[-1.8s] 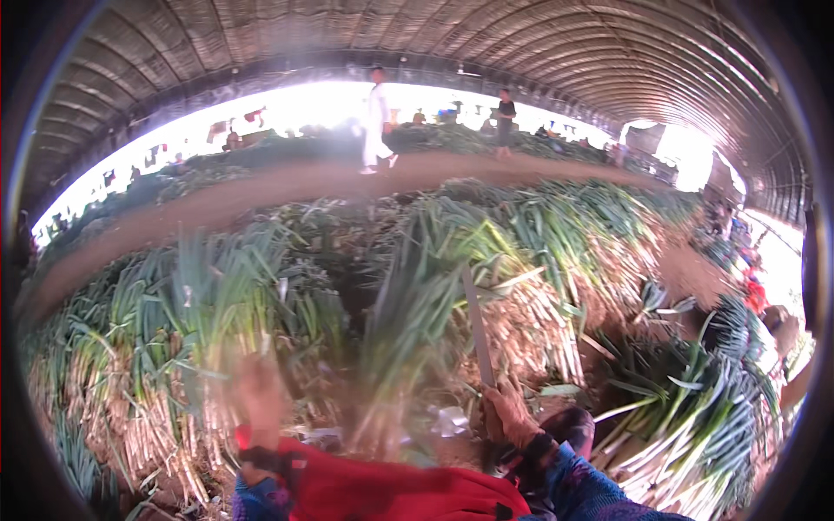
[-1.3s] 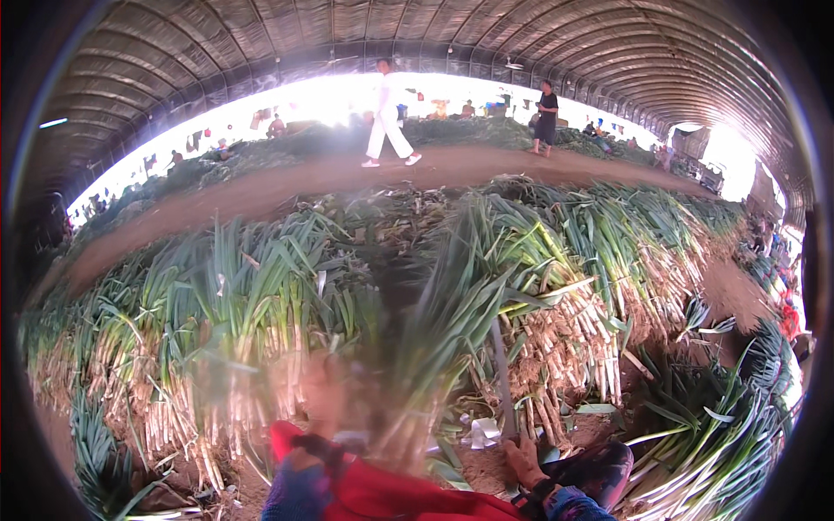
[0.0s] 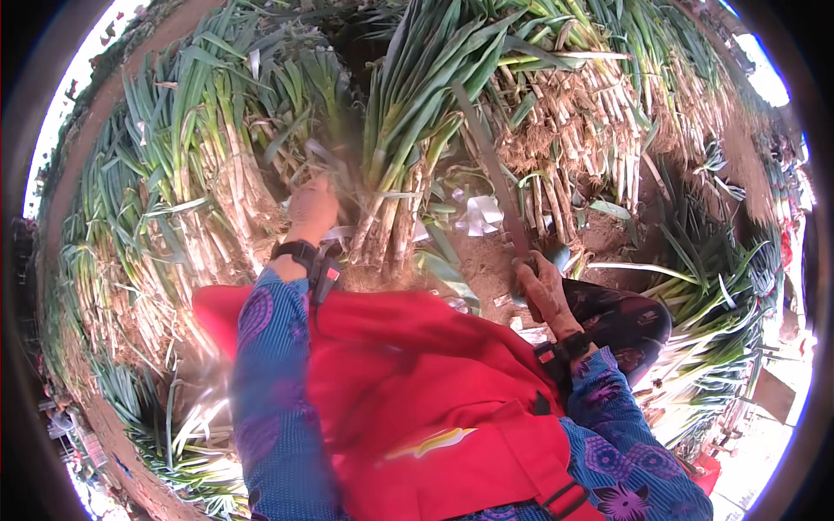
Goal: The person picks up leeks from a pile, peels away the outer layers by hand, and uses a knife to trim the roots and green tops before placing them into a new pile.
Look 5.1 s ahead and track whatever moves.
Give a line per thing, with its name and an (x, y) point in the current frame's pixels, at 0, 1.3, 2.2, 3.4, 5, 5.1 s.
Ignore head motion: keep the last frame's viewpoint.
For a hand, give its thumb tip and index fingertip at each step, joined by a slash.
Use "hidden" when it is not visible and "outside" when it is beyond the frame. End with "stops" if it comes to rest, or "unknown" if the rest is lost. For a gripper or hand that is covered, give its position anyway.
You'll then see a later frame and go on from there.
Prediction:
long knife: (502, 193) (452, 269) (456, 265) (528, 217) (530, 200) (549, 199)
left hand: (330, 183)/(327, 180) (385, 204)/(390, 192) (389, 207)/(391, 207) (381, 212)/(377, 206) (112, 406)/(111, 417) (103, 352)/(110, 362)
right hand: (520, 265)/(522, 262) (485, 324)/(481, 334) (483, 308)/(483, 314) (555, 302)/(551, 304) (544, 271)/(531, 267) (556, 280)/(543, 273)

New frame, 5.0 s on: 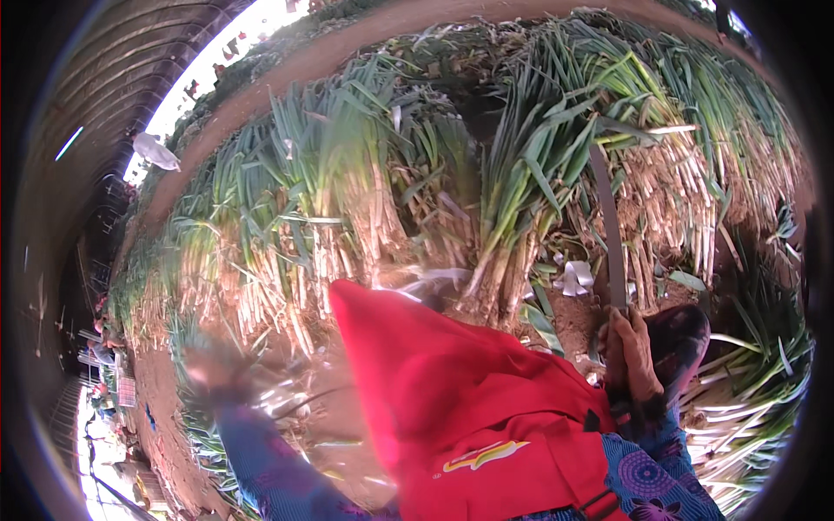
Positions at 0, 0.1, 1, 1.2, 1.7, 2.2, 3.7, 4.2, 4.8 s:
long knife: (614, 254) (626, 252) (526, 251) (494, 251) (490, 249) (486, 235) (458, 248) (523, 205) (517, 236)
left hand: (208, 338)/(201, 346) (225, 295)/(228, 306) (405, 215)/(403, 210) (387, 214)/(390, 218) (383, 216)/(383, 218) (390, 217)/(389, 217) (380, 216)/(379, 216) (379, 220)/(375, 222) (444, 225)/(439, 226)
right hand: (619, 311)/(611, 311) (627, 317)/(619, 315) (543, 285)/(541, 295) (517, 288)/(515, 299) (503, 289)/(501, 298) (487, 253)/(491, 264) (459, 271)/(464, 274) (546, 259)/(545, 260) (547, 290)/(547, 290)

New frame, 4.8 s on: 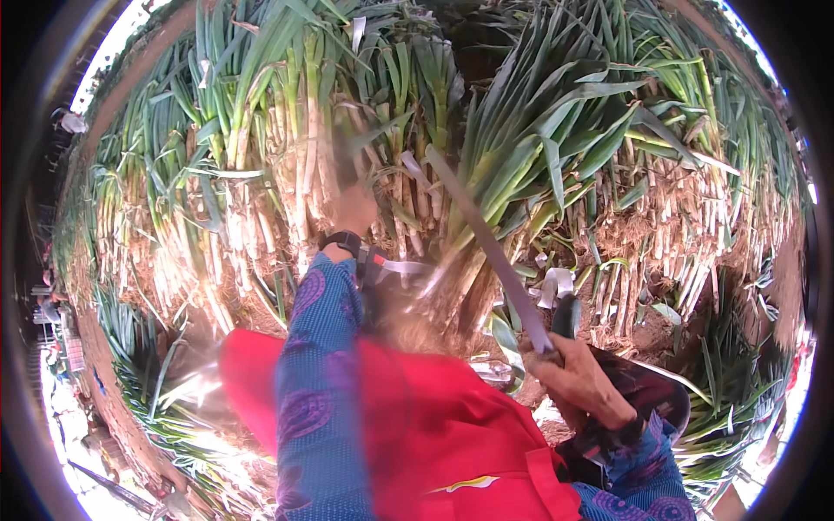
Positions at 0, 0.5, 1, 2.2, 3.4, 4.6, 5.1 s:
long knife: (498, 260) (472, 270) (428, 257) (586, 178) (608, 201) (594, 252) (624, 142)
handful of loose leek leaves: hidden hidden hidden (237, 146) (390, 147) hidden (62, 282)
left hand: (377, 190)/(369, 187) (369, 195)/(356, 184) (361, 195)/(358, 192) (283, 104)/(290, 87) (396, 160)/(396, 161) unknown
right hand: (534, 366)/(528, 352) (515, 360)/(511, 346) (459, 315)/(464, 308) (602, 281)/(583, 264) (628, 279)/(600, 282) (590, 322)/(587, 292) (615, 291)/(597, 234)

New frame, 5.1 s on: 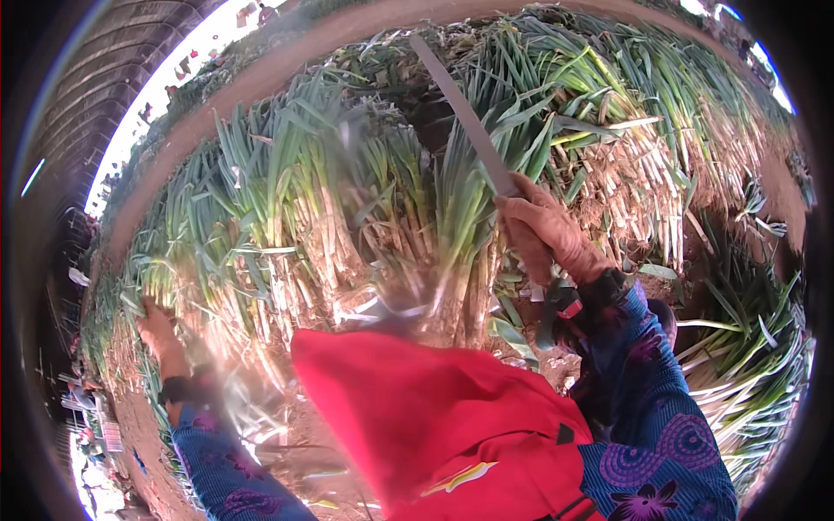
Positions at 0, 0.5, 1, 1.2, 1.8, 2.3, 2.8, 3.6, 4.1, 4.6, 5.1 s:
long knife: (480, 141) (429, 158) (401, 141) (399, 139) (411, 149) (527, 123) (530, 131) (529, 133) (516, 141) (687, 247) (641, 380)
handful of loose leek leaves: (143, 302) (282, 226) (303, 233) (307, 231) (314, 232) (344, 163) (371, 125) (356, 136) (291, 113) (280, 232) (460, 237)
left hand: (146, 295)/(154, 297) (277, 189)/(267, 192) (334, 212)/(327, 203) (336, 219)/(329, 205) (344, 227)/(334, 208) (348, 162)/(346, 155) (376, 121)/(370, 122) (362, 131)/(364, 132) (279, 81)/(280, 79) (237, 181)/(249, 180) (369, 79)/(380, 101)
right hand: (507, 214)/(500, 198) (441, 191)/(439, 199) (413, 149)/(407, 158) (408, 145)/(403, 153) (419, 156)/(422, 156) (543, 148)/(544, 155) (546, 169)/(549, 172) (541, 167)/(544, 174) (546, 181)/(543, 181) (686, 294)/(687, 295) (636, 388)/(642, 383)

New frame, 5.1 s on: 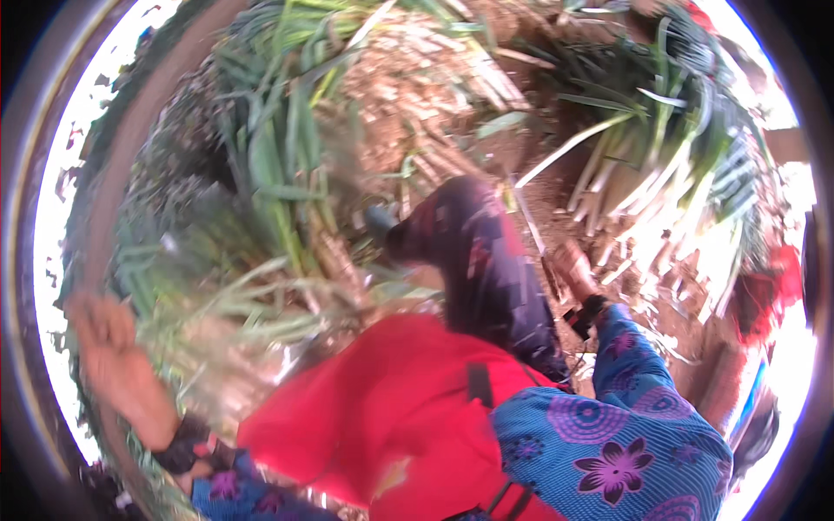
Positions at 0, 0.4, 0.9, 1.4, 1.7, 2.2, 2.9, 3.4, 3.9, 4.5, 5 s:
handful of loose leek leaves: (208, 319) (241, 282) (299, 280) (400, 169) (351, 206) (497, 179) hidden hidden hidden hidden hidden
single leek with green top: hidden hidden hidden hidden hidden hidden hidden (286, 271) (286, 271) (252, 291) (313, 293)
left hand: (83, 306)/(94, 314) (128, 199)/(157, 196) (187, 263)/(197, 252) (445, 279)/(438, 248) (428, 249)/(426, 221) (491, 249)/(492, 229) (411, 302)/(401, 292) (238, 406)/(237, 395) (218, 345)/(220, 336) (242, 314)/(241, 315) (242, 325)/(241, 320)
right hand: (537, 249)/(541, 238) (288, 219)/(263, 221) (397, 283)/(396, 287) (466, 186)/(443, 201) (456, 274)/(428, 200) (524, 254)/(512, 237) (607, 161)/(599, 155) (290, 216)/(284, 219) (299, 286)/(300, 286) (261, 360)/(257, 357) (317, 284)/(308, 274)

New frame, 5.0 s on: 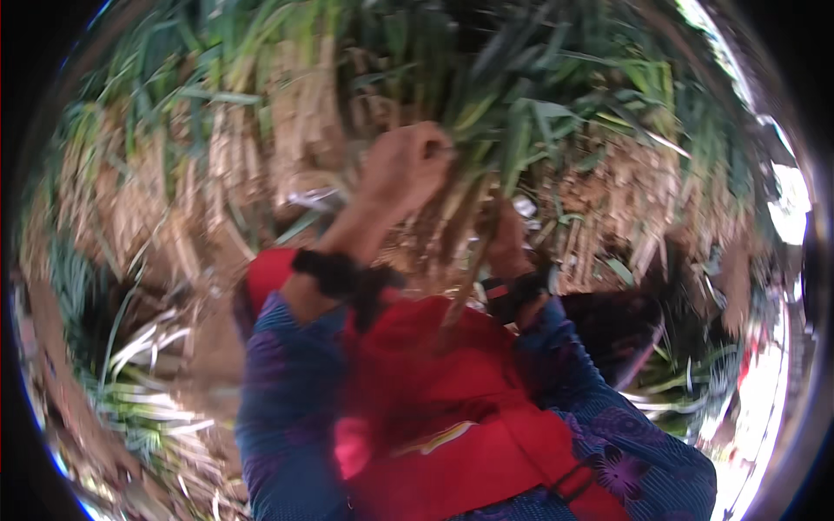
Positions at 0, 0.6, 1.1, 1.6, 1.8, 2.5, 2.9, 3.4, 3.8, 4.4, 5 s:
single leek with green top: (493, 208) (527, 175) (469, 117) (486, 147) (503, 151) (503, 157) (466, 149) (459, 142) (351, 138) (437, 106) (465, 119)
strip of leek outer skin: hidden hidden hidden hidden hidden hidden hidden (514, 210) (562, 224) hidden hidden
left hand: (468, 152)/(463, 144) (517, 172)/(508, 159) (448, 110)/(457, 104) (469, 157)/(477, 152) (482, 163)/(491, 155) (489, 294)/(492, 285) (420, 90)/(458, 113) (384, 27)/(450, 45) (246, 58)/(303, 42) (407, 61)/(442, 65) (479, 102)/(468, 88)
right hand: (501, 208)/(502, 191) (502, 216)/(493, 210) (490, 249)/(480, 244) (523, 270)/(514, 257) (537, 270)/(514, 269) (549, 268)/(519, 289) (512, 271)/(487, 273) (526, 210)/(486, 212) (602, 220)/(587, 218) (557, 208)/(550, 198) (493, 165)/(487, 154)

